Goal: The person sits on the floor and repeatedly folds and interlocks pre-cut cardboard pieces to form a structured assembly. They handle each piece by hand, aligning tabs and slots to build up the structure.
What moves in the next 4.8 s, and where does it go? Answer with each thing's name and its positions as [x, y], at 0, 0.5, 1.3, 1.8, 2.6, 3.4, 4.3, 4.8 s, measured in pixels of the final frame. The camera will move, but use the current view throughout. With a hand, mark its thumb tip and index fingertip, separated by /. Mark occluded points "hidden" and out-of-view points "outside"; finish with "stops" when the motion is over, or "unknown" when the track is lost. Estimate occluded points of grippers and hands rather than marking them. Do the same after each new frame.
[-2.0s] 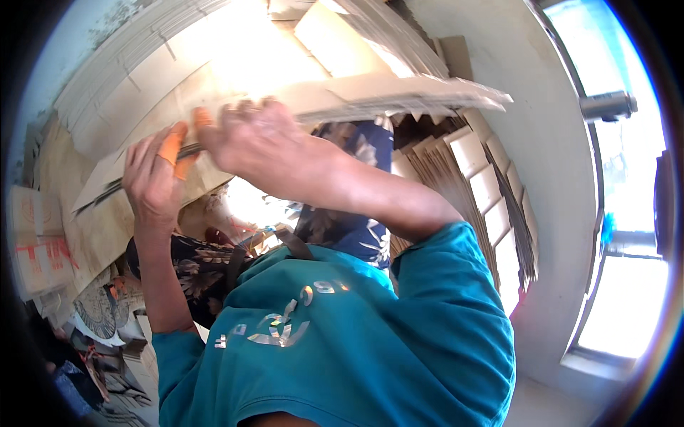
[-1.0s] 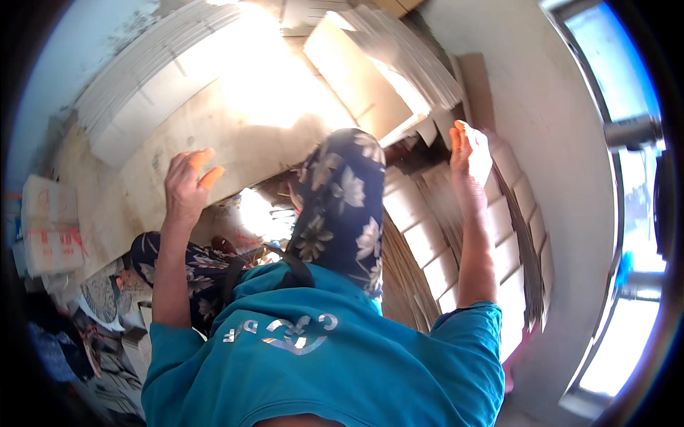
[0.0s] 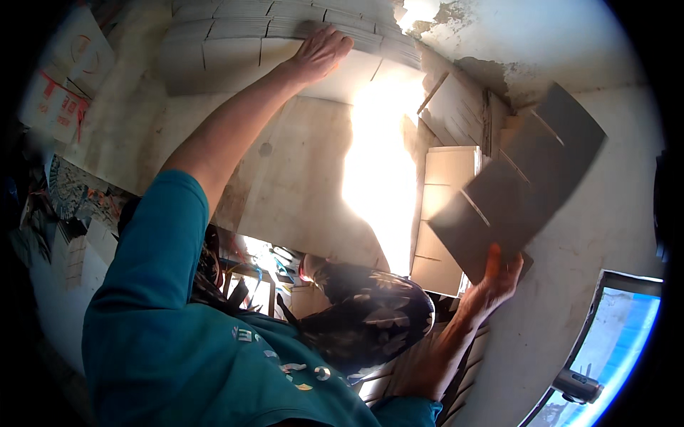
short slotted cardboard strip: [518, 181] [437, 85] [416, 89] [413, 92] [420, 68] [420, 80] [405, 102] [407, 102]
long slotted cardboard strip: [289, 66] [277, 92] [273, 109] [284, 140] [321, 153] [327, 160] [320, 175] [322, 176]
long slotted cardboard strip: hidden hidden hidden [276, 65] [276, 62] [283, 71] [327, 123] [329, 125]
left hand: [331, 59]/[340, 48] [333, 97]/[338, 93] [350, 137]/[354, 133] [362, 165]/[364, 159] [337, 62]/[348, 57] [352, 78]/[360, 75] [341, 67]/[349, 47] [345, 60]/[348, 55]
right hand: [499, 247]/[509, 240] [438, 153]/[470, 127] [422, 155]/[434, 134] [409, 159]/[416, 139] [402, 148]/[423, 130] [408, 152]/[436, 129] [401, 173]/[424, 147] [402, 175]/[423, 147]

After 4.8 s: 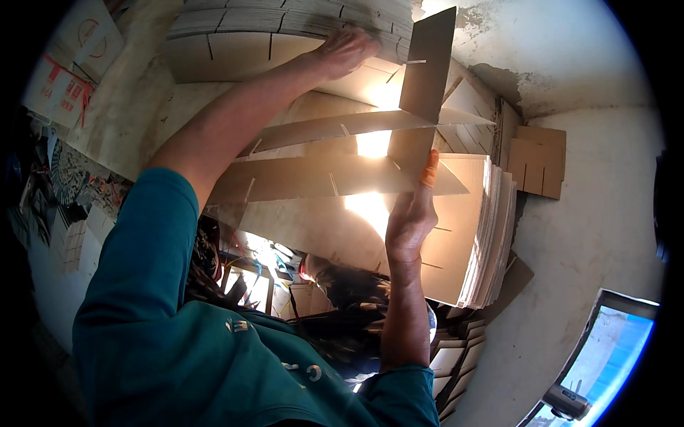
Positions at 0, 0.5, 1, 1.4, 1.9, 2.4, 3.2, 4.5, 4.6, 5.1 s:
short slotted cardboard strip: [422, 107] [421, 107] [419, 120] [418, 144] [398, 177] [387, 187] stops
long slotted cardboard strip: [329, 176] [328, 178] [325, 187] [320, 205] [305, 215] [287, 201] [280, 200] [255, 199] [255, 199] [249, 197]
long slotted cardboard strip: [340, 126] [340, 128] [337, 138] [321, 157] [296, 169] [247, 147] stops
long slotted cardboard strip: [289, 56] [296, 54] [305, 59] [312, 78] [295, 104] [241, 102] stops
short slotted cardboard strip: hidden hidden hidden [453, 237] [453, 237] [452, 229] [532, 203] [376, 182] [373, 181] [378, 170]
left hand: [359, 57]/[362, 53] [364, 53]/[369, 52] [375, 59]/[387, 55] [367, 83]/[379, 77] [361, 111]/[366, 107] [309, 107]/[316, 82] [264, 202]/[264, 192] [288, 205]/[286, 198] [288, 204]/[285, 199] [292, 200]/[288, 194]
right hand: [412, 181]/[435, 153] [413, 185]/[436, 157] [413, 198]/[440, 166] [409, 227]/[433, 196] [396, 245]/[419, 211] [445, 237]/[466, 221] [510, 255]/[540, 239] [413, 211]/[431, 170] stops

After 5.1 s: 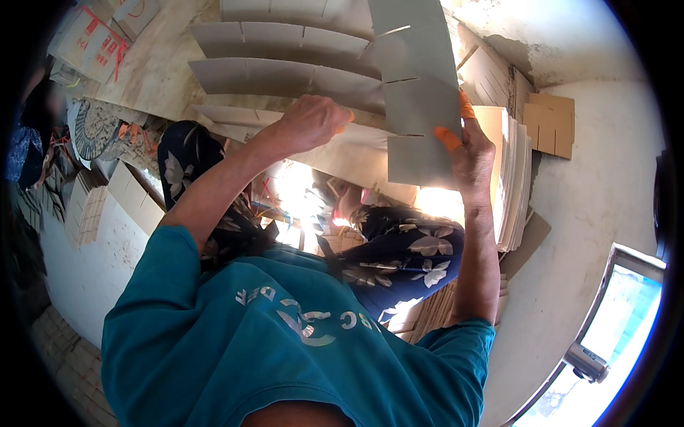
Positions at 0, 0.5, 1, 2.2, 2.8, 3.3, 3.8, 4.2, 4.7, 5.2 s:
long slotted cardboard strip: [299, 123] [305, 121] [305, 121] [304, 114] [314, 121] [340, 126] [334, 125] [313, 120] [306, 119] [301, 116]
long slotted cardboard strip: [297, 41] [297, 41] [294, 39] [297, 31] [307, 42] [264, 34] stops
short slotted cardboard strip: [419, 91] [394, 94] [388, 87] [385, 86] [376, 98] stops
short slotted cardboard strip: [483, 171] [483, 171] [483, 171] [483, 171] [483, 171] [477, 169] [521, 165] [410, 80] [354, 70] [346, 65]
left hand: [339, 128]/[334, 122] [347, 115]/[345, 92] [325, 32]/[325, 26] [347, 122]/[345, 115] [348, 62]/[344, 54] [291, 111]/[299, 94] [287, 109]/[295, 86] [296, 118]/[300, 103] [301, 116]/[301, 109] [304, 113]/[305, 105]
right hand: [443, 133]/[456, 97] [416, 130]/[423, 90] [419, 132]/[417, 89] [406, 139]/[416, 82] [402, 148]/[397, 101] [487, 208]/[504, 207] [514, 202]/[517, 210] [446, 139]/[469, 104] [396, 112]/[407, 73] [388, 99]/[393, 82]

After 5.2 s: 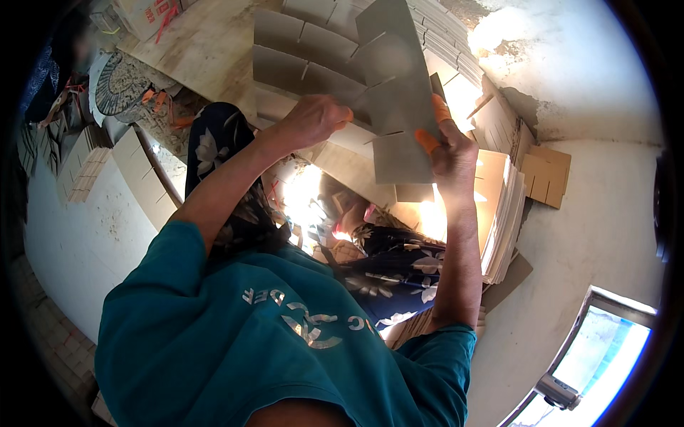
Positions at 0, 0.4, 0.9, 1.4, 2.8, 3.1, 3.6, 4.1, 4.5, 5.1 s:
long slotted cardboard strip: [337, 128] [338, 129] [336, 127] [366, 139] [328, 123] [316, 119] [324, 114] [345, 126] hidden hidden
long slotted cardboard strip: [331, 83] [331, 83] [331, 83] [331, 83] [331, 83] [331, 83] [331, 83] [355, 92] hidden hidden
short slotted cardboard strip: [407, 129] [407, 129] [407, 129] [407, 129] [407, 129] [407, 129] [407, 129] [403, 103] hidden hidden
short slotted cardboard strip: [398, 94] [390, 93] [376, 97] [365, 107] [365, 107] [365, 107] [365, 107] [362, 103] hidden hidden
short slotted cardboard strip: hidden [481, 202] [481, 202] [485, 199] [357, 61] [327, 56] [304, 71] [299, 70] hidden hidden
assembled cardboard divider grid: hidden hidden hidden hidden hidden hidden hidden [351, 94] [329, 91] [202, 28]
left hand: [341, 126]/[344, 119] [343, 124]/[345, 118] [344, 121]/[347, 117] [340, 125]/[352, 110] [293, 104]/[297, 96] [296, 103]/[297, 98] [302, 99]/[304, 94] [303, 102]/[319, 72] [334, 76]/[358, 52] [187, 57]/[193, 34]
right hand: [422, 131]/[429, 118] [416, 131]/[418, 108] [392, 136]/[393, 113] [483, 179]/[486, 172] [396, 99]/[415, 63] [373, 93]/[380, 55] [340, 96]/[340, 84] [359, 80]/[368, 72] [373, 130]/[384, 106] [462, 127]/[470, 107]

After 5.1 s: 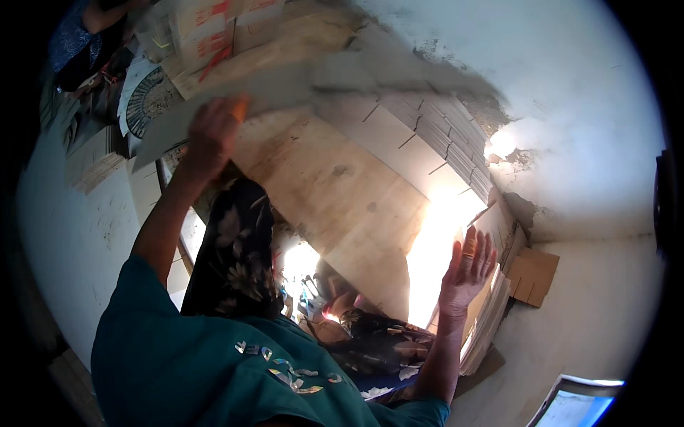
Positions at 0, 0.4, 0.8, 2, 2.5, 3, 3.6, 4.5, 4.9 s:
assembled cardboard divider grid: [251, 94] [210, 96] [241, 93] stops
short slotted cardboard strip: [476, 310] [476, 310] [477, 304] [515, 227] [501, 220] [493, 219] [501, 210] [504, 213] [501, 217]
long slotted cardboard strip: hidden [398, 144] [398, 144] [398, 167] [401, 181] [397, 208] [418, 232] [422, 239] [422, 241]
long slotted cardboard strip: hidden hidden hidden hidden hidden [423, 164] [401, 149] [410, 160] [415, 168]
left hand: [232, 124]/[243, 104] [231, 120]/[224, 97] [342, 139]/[350, 117] [435, 189]/[443, 190] [440, 229]/[440, 226] [436, 246]/[444, 246] [437, 167]/[452, 161] [444, 182]/[451, 183] [448, 191]/[455, 191]
right hand: [462, 248]/[473, 232] [456, 327]/[480, 326] [462, 335]/[474, 336] [487, 261]/[498, 257] [467, 254]/[485, 243] [460, 253]/[476, 242] [463, 248]/[488, 239] [464, 254]/[494, 243] [465, 253]/[492, 243]

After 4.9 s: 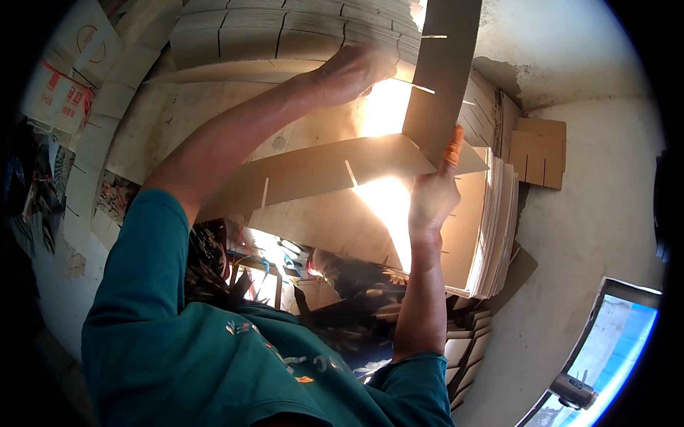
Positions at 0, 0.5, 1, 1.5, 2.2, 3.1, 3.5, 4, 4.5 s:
short slotted cardboard strip: [440, 83] [434, 97] [428, 90] [426, 88] [428, 102] [406, 150] [388, 195] stops
long slotted cardboard strip: [340, 165] [336, 167] [341, 163] [338, 166] [337, 182] [307, 216] [291, 212] [293, 204] [270, 195]
long slotted cardboard strip: [299, 73] [330, 100] [351, 112] [345, 113] [347, 125] [316, 156] [284, 158] stops
long slotted cardboard strip: hidden [288, 53] [295, 57] [296, 52] [312, 55] [301, 85] [279, 122] stops
short slotted cardboard strip: hidden hidden hidden [460, 219] [460, 219] [460, 219] [453, 216] [481, 211] [417, 173]
left hand: [371, 79]/[381, 75] [394, 95]/[393, 75] [360, 55]/[371, 41] [367, 49]/[372, 44] [371, 49]/[383, 44] [357, 81]/[368, 74] [294, 147]/[301, 119] [269, 202]/[274, 178] [289, 199]/[294, 185]
right hand: [426, 156]/[462, 128] [420, 167]/[447, 138] [413, 167]/[443, 138] [414, 167]/[441, 141] [418, 179]/[442, 149] [417, 213]/[426, 176] [456, 231]/[475, 215] [478, 253]/[492, 251] [442, 236]/[476, 198]

